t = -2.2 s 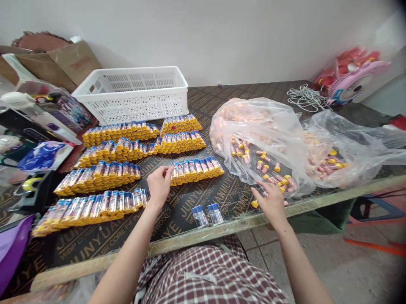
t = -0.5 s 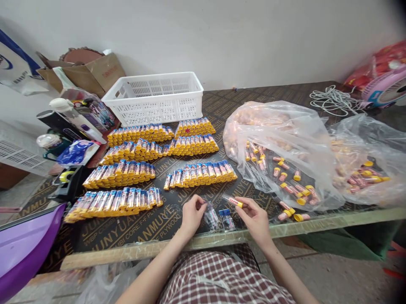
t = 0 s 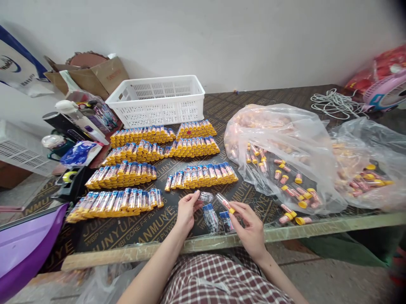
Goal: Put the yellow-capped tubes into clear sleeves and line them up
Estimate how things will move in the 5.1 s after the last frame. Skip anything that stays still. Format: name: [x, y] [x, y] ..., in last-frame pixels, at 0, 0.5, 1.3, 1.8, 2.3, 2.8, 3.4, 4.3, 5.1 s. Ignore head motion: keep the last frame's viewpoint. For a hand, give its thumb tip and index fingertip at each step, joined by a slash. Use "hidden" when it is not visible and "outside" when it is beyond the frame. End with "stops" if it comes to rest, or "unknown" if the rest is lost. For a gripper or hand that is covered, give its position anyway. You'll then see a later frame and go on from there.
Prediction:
yellow-capped pink tube: [225, 203] [216, 209] [222, 223] [217, 219] [173, 180] [168, 183] stops
clear sleeve with blue top: [206, 198] [211, 203] [222, 219] [216, 215] [174, 178] [169, 180] stops
yellow-capped pink tube: [285, 219] [285, 219] [285, 219] [285, 219] [285, 219] [289, 215] [260, 202] [230, 202] [225, 202]
clear sleeve with blue top: hidden hidden hidden hidden [212, 218] [212, 216] [209, 208] [209, 208] [210, 204]
left hand: [201, 192]/[200, 197] [211, 197]/[211, 193] [225, 214]/[224, 215] [218, 207]/[216, 210] [175, 173]/[170, 179] [205, 206]/[200, 204] [205, 203]/[203, 203] [205, 201]/[202, 202] [207, 200]/[203, 211]
right hand: [232, 214]/[228, 205] [227, 218]/[217, 209] [228, 234]/[225, 201] [224, 231]/[227, 197] [244, 213]/[246, 193] [282, 212]/[290, 212] [256, 203]/[255, 190] [235, 208]/[231, 203] [234, 213]/[230, 204]

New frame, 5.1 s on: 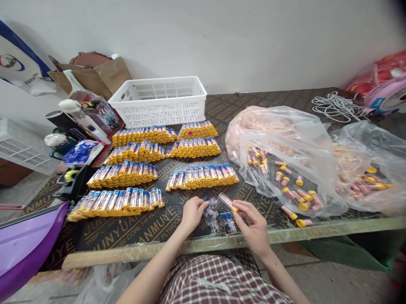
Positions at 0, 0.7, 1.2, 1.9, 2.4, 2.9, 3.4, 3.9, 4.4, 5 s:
yellow-capped pink tube: [227, 203] [226, 204] [226, 204] [225, 203] [217, 210] [223, 221] [224, 223] [225, 224] [174, 181] [165, 183]
clear sleeve with blue top: [211, 204] [207, 198] [207, 207] [207, 198] [207, 201] [222, 217] [223, 219] [224, 220] [174, 178] [165, 181]
left hand: [208, 201]/[204, 211] [205, 197]/[205, 200] [201, 201]/[202, 201] [202, 194]/[201, 200] [209, 196]/[207, 194] [230, 221]/[227, 217] [228, 215]/[227, 216] [228, 215]/[227, 216] [180, 176]/[174, 179] [196, 195]/[191, 198]
right hand: [236, 214]/[231, 205] [234, 214]/[229, 206] [234, 215]/[230, 207] [233, 213]/[229, 205] [228, 218]/[219, 215] [228, 230]/[225, 200] [229, 233]/[225, 202] [229, 234]/[227, 201] [256, 206]/[262, 190] [286, 214]/[290, 211]

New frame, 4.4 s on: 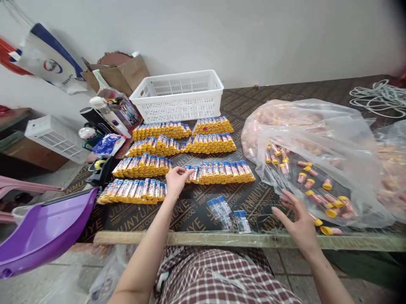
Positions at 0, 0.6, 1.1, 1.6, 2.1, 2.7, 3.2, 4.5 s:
yellow-capped pink tube: [189, 175] [180, 176] [180, 176] [180, 176] [180, 176] [180, 176] [180, 176] hidden
clear sleeve with blue top: [189, 172] [180, 174] [180, 174] [180, 174] [180, 174] [180, 174] [180, 174] hidden
yellow-capped pink tube: [315, 220] [313, 219] [275, 203] [241, 203] [231, 207] [238, 221] [239, 221] hidden
clear sleeve with blue top: hidden [214, 207] [215, 202] [217, 195] [224, 202] [236, 217] [237, 218] hidden
left hand: [195, 170]/[188, 173] [209, 190]/[205, 193] [215, 197]/[209, 195] [212, 186]/[211, 191] [217, 190]/[216, 195] [240, 212]/[241, 213] [239, 211]/[240, 212] unknown
right hand: [274, 207]/[282, 191] [309, 219]/[314, 216] [278, 205]/[279, 200] [248, 214]/[245, 206] [240, 220]/[234, 208] [243, 232]/[239, 198] [242, 232]/[240, 199] [246, 184]/[250, 163]

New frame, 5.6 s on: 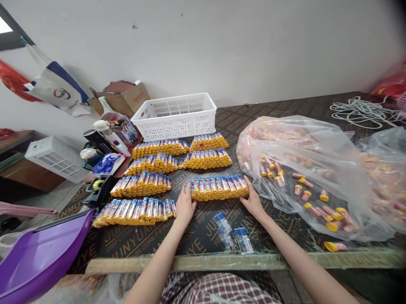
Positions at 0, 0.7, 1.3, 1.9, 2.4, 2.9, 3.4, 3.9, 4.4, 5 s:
stack of sleeved tubes: [219, 188] [207, 178] [203, 179] stops
yellow-capped pink tube: hidden hidden [273, 178] [281, 193] [254, 215] [240, 214] [230, 217] [231, 227] [233, 231] [195, 209]
clear sleeve with blue top: [222, 223] [222, 223] [222, 223] [222, 220] [222, 219] [218, 209] [220, 212] [229, 223] [231, 227] [195, 205]
left hand: [193, 200]/[190, 183] [182, 188]/[179, 174] [187, 192]/[186, 181] [217, 217]/[214, 218] [219, 219]/[216, 217] [216, 204]/[213, 206] [214, 202]/[215, 208] [232, 220]/[232, 221] [235, 224]/[237, 225] [201, 206]/[198, 206]
right hand: [242, 196]/[245, 176] [227, 185]/[232, 167] [269, 181]/[268, 173] [273, 193]/[276, 183] [249, 214]/[249, 212] [245, 221]/[242, 212] [238, 227]/[232, 217] [237, 235]/[235, 206] [238, 241]/[236, 208] [257, 220]/[262, 198]

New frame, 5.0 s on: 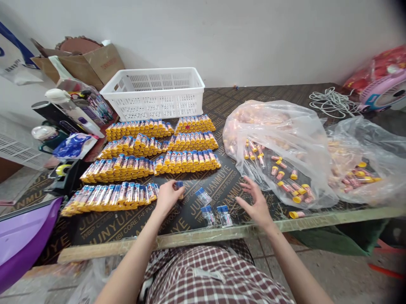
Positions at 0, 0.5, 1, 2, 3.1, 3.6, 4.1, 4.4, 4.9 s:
yellow-capped pink tube: [180, 191] [168, 191] stops
clear sleeve with blue top: [180, 187] [166, 190] stops
yellow-capped pink tube: [297, 215] [297, 215] [274, 211] [217, 202] [219, 211] [210, 204] [172, 186] [173, 190] [173, 190]
clear sleeve with blue top: [204, 197] [204, 197] [204, 194] [207, 193] [218, 207] [208, 199] [172, 184] [173, 188] [173, 188]
left hand: [186, 188]/[183, 188] [194, 190]/[190, 187] [204, 192]/[197, 188] [200, 185]/[199, 190] [224, 208]/[224, 205] [213, 197]/[212, 199] [179, 184]/[175, 178] [207, 209]/[204, 209] [204, 208]/[203, 209]

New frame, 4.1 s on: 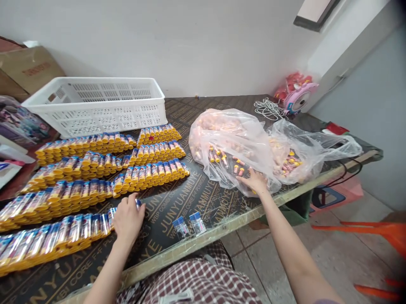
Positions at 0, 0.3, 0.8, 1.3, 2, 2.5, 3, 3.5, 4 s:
yellow-capped pink tube: hidden hidden [223, 202] [213, 198] [194, 201] [181, 210] [179, 212] [186, 221] [186, 223]
clear sleeve with blue top: [181, 227] [183, 227] [180, 225] [181, 221] [173, 205] [174, 205] [171, 201] [184, 217] [184, 219]
left hand: [145, 201]/[140, 196] [179, 221]/[176, 222] [177, 220]/[175, 221] [180, 217]/[178, 215] [173, 200]/[171, 204] [167, 196]/[168, 202] [174, 200]/[172, 199] [187, 215]/[191, 217] [187, 215]/[190, 213]

